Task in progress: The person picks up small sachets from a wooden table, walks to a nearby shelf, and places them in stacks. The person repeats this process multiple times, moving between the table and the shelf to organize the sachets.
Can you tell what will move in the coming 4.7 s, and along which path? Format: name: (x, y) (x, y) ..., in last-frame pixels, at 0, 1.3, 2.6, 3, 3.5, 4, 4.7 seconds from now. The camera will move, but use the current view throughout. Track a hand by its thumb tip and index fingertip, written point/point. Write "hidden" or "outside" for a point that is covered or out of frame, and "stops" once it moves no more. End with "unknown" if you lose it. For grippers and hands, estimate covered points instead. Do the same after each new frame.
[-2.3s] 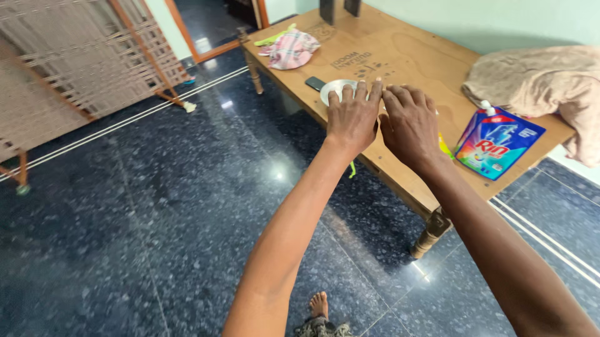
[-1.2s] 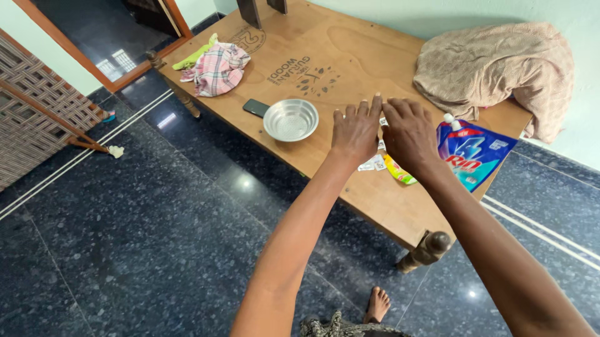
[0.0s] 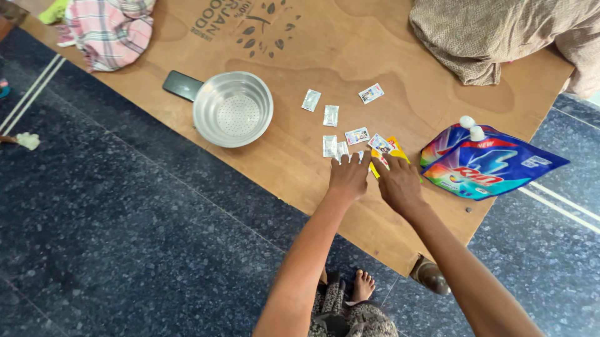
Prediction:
small white printed sachet: (380, 144) (378, 145) (368, 122) (349, 120) (333, 128) (247, 137) (51, 178)
left hand: (359, 180)/(366, 151) (374, 148)/(375, 144) (366, 104)/(366, 109) (349, 97)/(347, 100) (330, 98)/(327, 99) (229, 117)/(239, 124) (24, 179)/(55, 188)
right hand: (382, 179)/(374, 157) (379, 165)/(380, 147) (379, 104)/(373, 112) (355, 99)/(354, 104) (342, 100)/(340, 115) (238, 125)/(248, 124) outside/(8, 184)

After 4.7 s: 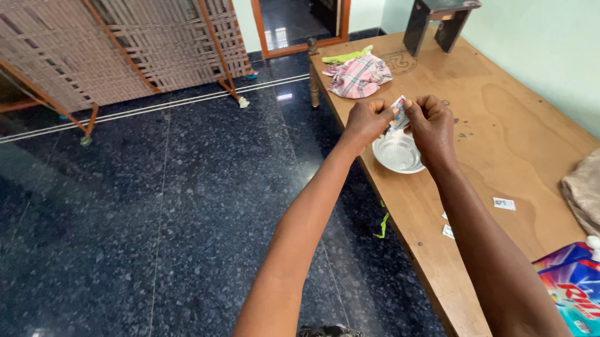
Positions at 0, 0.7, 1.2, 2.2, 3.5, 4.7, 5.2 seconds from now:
small white printed sachet: (398, 115) (347, 102) (327, 96) (286, 117) outside outside outside
left hand: (398, 110)/(394, 119) (345, 105)/(346, 110) (326, 101)/(326, 103) (282, 121)/(283, 126) outside outside outside
right hand: (406, 100)/(406, 107) (356, 85)/(355, 84) (332, 82)/(330, 72) (292, 105)/(284, 97) outside outside outside

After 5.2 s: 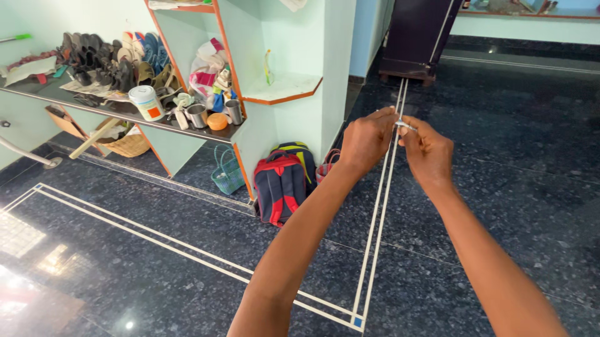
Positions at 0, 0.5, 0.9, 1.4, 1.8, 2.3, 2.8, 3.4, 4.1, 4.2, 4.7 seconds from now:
small white printed sachet: (403, 124) (329, 102) (296, 87) (292, 51) (291, 44) (273, 21) outside outside outside outside outside
left hand: (392, 123)/(398, 116) (322, 106)/(325, 96) (288, 91)/(291, 82) (285, 58)/(287, 49) (287, 49)/(287, 41) (269, 27)/(270, 19) (252, 0)/outside outside outside outside outside
right hand: (403, 129)/(402, 119) (331, 107)/(330, 99) (298, 92)/(297, 83) (293, 54)/(290, 48) (294, 46)/(291, 41) (275, 23)/(273, 19) outside outside outside stops

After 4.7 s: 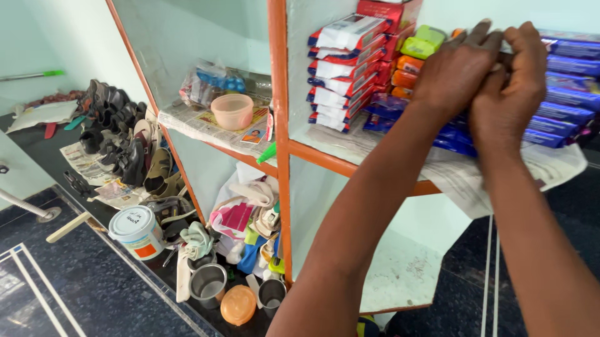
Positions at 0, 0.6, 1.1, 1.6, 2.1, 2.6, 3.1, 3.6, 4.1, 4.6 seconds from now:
small white printed sachet: (504, 47) (497, 42) (490, 39) (474, 56) hidden hidden hidden hidden hidden hidden
left hand: (493, 67)/(495, 36) (478, 51)/(486, 28) (459, 52)/(473, 33) (455, 63)/(456, 61) (454, 65)/(456, 64) (456, 70)/(455, 74) (454, 75)/(454, 79) (451, 79)/(454, 80) (453, 86)/(454, 76) (451, 81)/(457, 74)
right hand: (502, 63)/(505, 33) (495, 56)/(484, 43) (509, 51)/(495, 43) (498, 64)/(486, 61) (498, 69)/(481, 70) (490, 82)/(482, 77) (486, 81)/(479, 77) (464, 92)/(469, 83) (472, 89)/(476, 83) (480, 91)/(479, 77)

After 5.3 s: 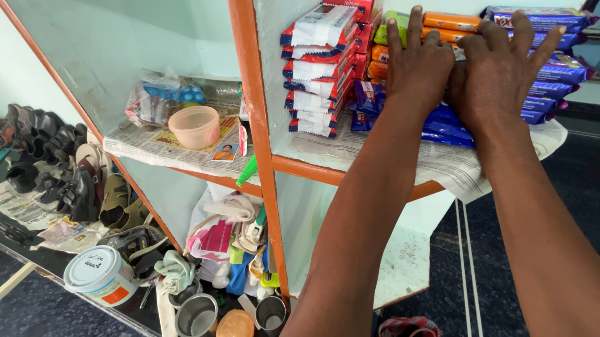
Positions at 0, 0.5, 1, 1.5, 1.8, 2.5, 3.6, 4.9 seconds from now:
small white printed sachet: (458, 54) (457, 57) (455, 62) (453, 67) (453, 67) (453, 67) hidden hidden
left hand: (440, 57)/(445, 48) (440, 64)/(443, 54) (489, 70)/(502, 40) (576, 138)/(596, 100) (517, 138)/(518, 98) outside unknown
right hand: (473, 77)/(469, 62) (469, 79)/(468, 62) (500, 81)/(497, 70) (558, 139)/(569, 124) (529, 152)/(538, 128) outside unknown

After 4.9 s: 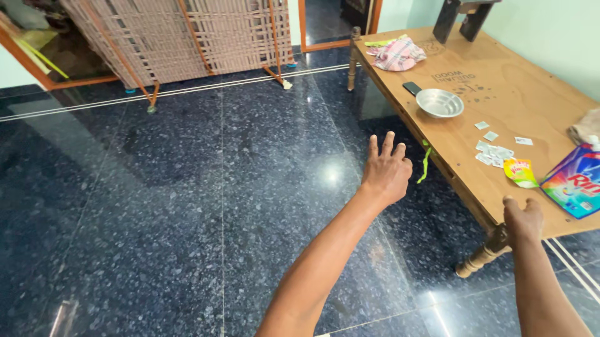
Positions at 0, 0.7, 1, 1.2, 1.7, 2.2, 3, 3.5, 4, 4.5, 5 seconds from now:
left hand: (400, 174)/(401, 166) (470, 145)/(467, 136) (488, 140)/(485, 133) (493, 128)/(493, 124) (493, 111)/(494, 108) (499, 119)/(497, 117) (505, 117)/(503, 115) (489, 128)/(487, 128) (480, 136)/(480, 133) (482, 139)/(478, 135) (482, 128)/(482, 129)
right hand: (507, 196)/(530, 199) (507, 180)/(530, 159) (506, 180)/(524, 163) (503, 178)/(519, 162) (498, 166)/(512, 154) (500, 158)/(520, 138) (495, 151)/(497, 140) (488, 154)/(490, 142) (485, 150)/(481, 141) (483, 141)/(486, 138) (489, 131)/(492, 125)

